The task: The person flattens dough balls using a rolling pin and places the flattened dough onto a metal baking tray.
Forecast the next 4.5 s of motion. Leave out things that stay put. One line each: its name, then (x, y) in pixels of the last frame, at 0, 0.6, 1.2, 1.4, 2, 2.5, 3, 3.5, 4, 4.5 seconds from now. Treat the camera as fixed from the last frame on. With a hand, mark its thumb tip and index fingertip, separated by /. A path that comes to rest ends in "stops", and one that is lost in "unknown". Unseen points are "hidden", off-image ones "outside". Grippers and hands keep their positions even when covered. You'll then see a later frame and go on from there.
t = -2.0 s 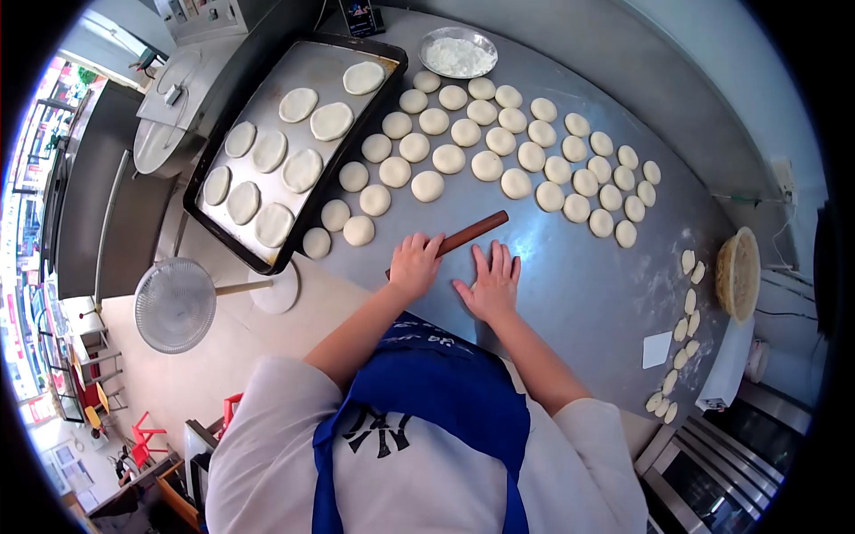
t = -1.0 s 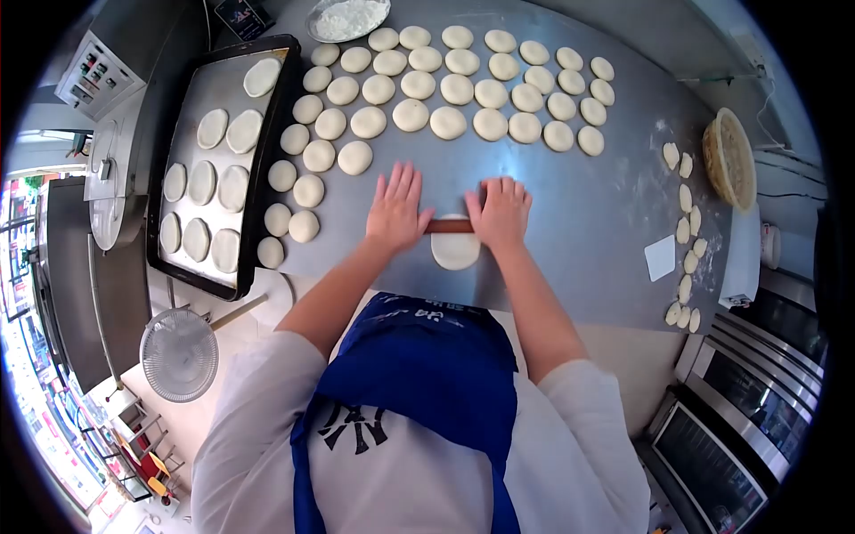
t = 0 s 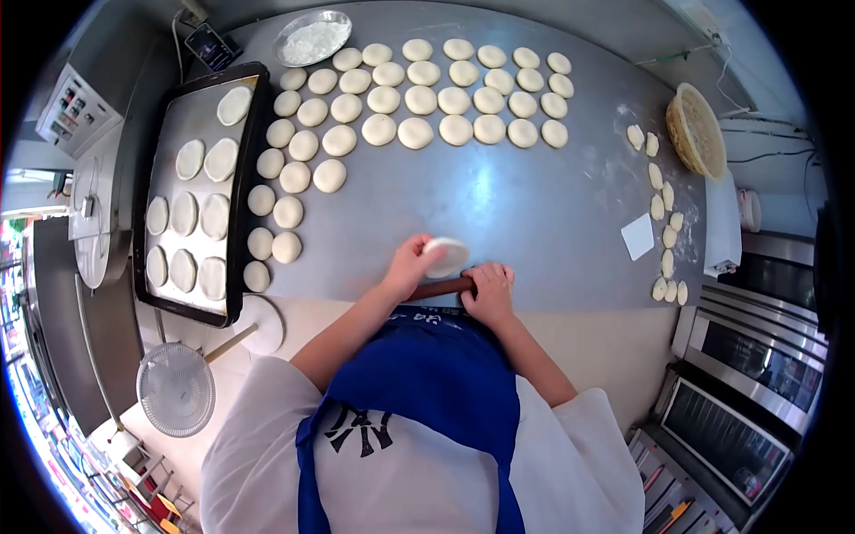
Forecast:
wooden rolling pin: (448, 286) (409, 266) (411, 252) (402, 252) (412, 258) (424, 240) (400, 264) (373, 270) (348, 230) (354, 208)
white dough piece: (445, 256) (409, 254) (407, 248) (412, 252) (246, 198) (165, 162) stops
white dough piece: (330, 175) (330, 175) (330, 175) (330, 175) (330, 175) (330, 175) (330, 175) (328, 176) (382, 241) hidden
left hand: (448, 257)/(443, 252) (395, 269)/(378, 230) (394, 266)/(388, 231) (409, 241)/(402, 224) (219, 200)/(232, 190) (152, 163)/(160, 160) (231, 180)/(225, 161) (386, 275)/(383, 250) (353, 241)/(343, 219) (357, 222)/(351, 197)
right hand: (469, 286)/(469, 271) (438, 275)/(440, 243) (436, 268)/(439, 233) (437, 268)/(434, 235) (441, 265)/(442, 251) (444, 261)/(450, 247) (433, 269)/(431, 253) (334, 170)/(344, 159) (380, 227)/(375, 218) (380, 237)/(389, 235)

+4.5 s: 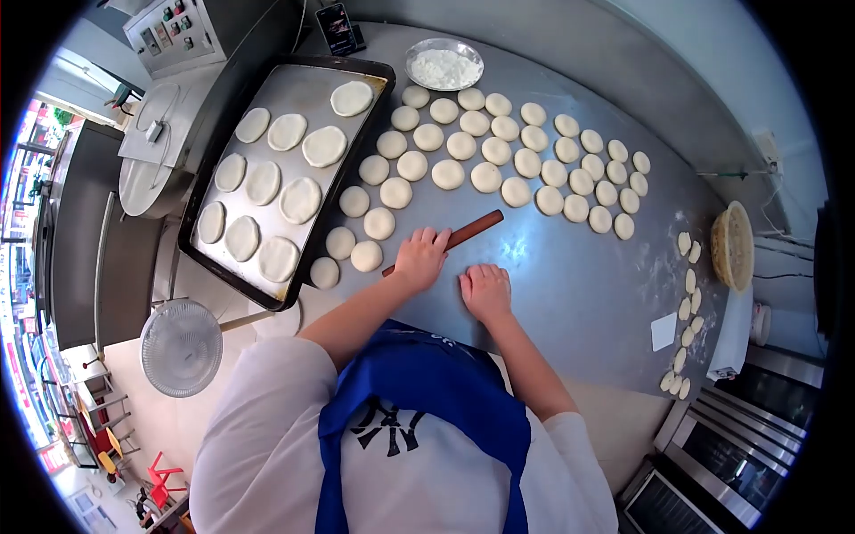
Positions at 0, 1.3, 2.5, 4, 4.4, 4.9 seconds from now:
wooden rolling pin: (446, 242) (478, 266) (463, 319) (466, 317) (470, 302) (476, 288)
white dough piece: hidden (479, 281) (475, 274) (477, 277) (350, 132) (317, 92)
left hand: (445, 256)/(447, 231) (469, 255)/(467, 218) (458, 280)/(446, 254) (476, 273)/(470, 264) (326, 117)/(340, 116) (310, 71)/(313, 77)
right hand: (462, 276)/(471, 276) (503, 253)/(515, 248) (496, 321)/(500, 311) (494, 321)/(502, 303) (495, 314)/(501, 301) (492, 313)/(504, 301)

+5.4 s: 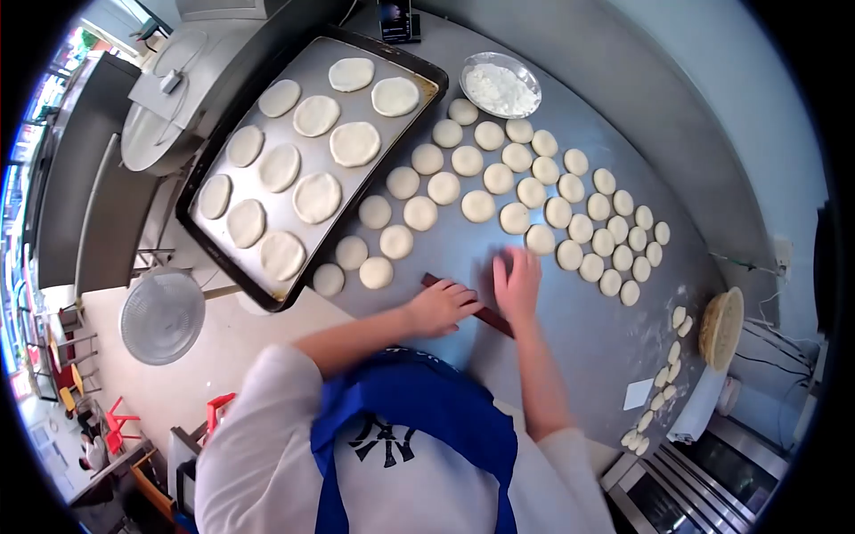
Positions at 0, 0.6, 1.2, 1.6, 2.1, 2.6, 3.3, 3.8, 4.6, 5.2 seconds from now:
wooden rolling pin: (472, 306) (444, 309) (472, 283) (458, 279) (482, 327) (485, 335) (478, 362) (472, 332) (457, 361) (469, 331)
white dough piece: (478, 206) (483, 291) (480, 314) (478, 327) (488, 324) (490, 321) (495, 337) (473, 319) (477, 327) (321, 68)
left hand: (457, 319)/(480, 302) (436, 325)/(441, 300) (455, 300)/(462, 278) (440, 305)/(444, 278) (471, 330)/(480, 295) (464, 347)/(479, 315) (503, 337)/(499, 330) (463, 322)/(464, 286) (476, 333)/(471, 321) (299, 51)/(320, 49)
right hand: (497, 262)/(508, 251) (491, 291)/(493, 273) (467, 322)/(479, 320) (465, 298)/(487, 271) (507, 330)/(520, 326) (504, 344)/(523, 324) (499, 373)/(508, 361) (488, 350)/(501, 332) (485, 368)/(494, 354) (483, 357)/(497, 348)

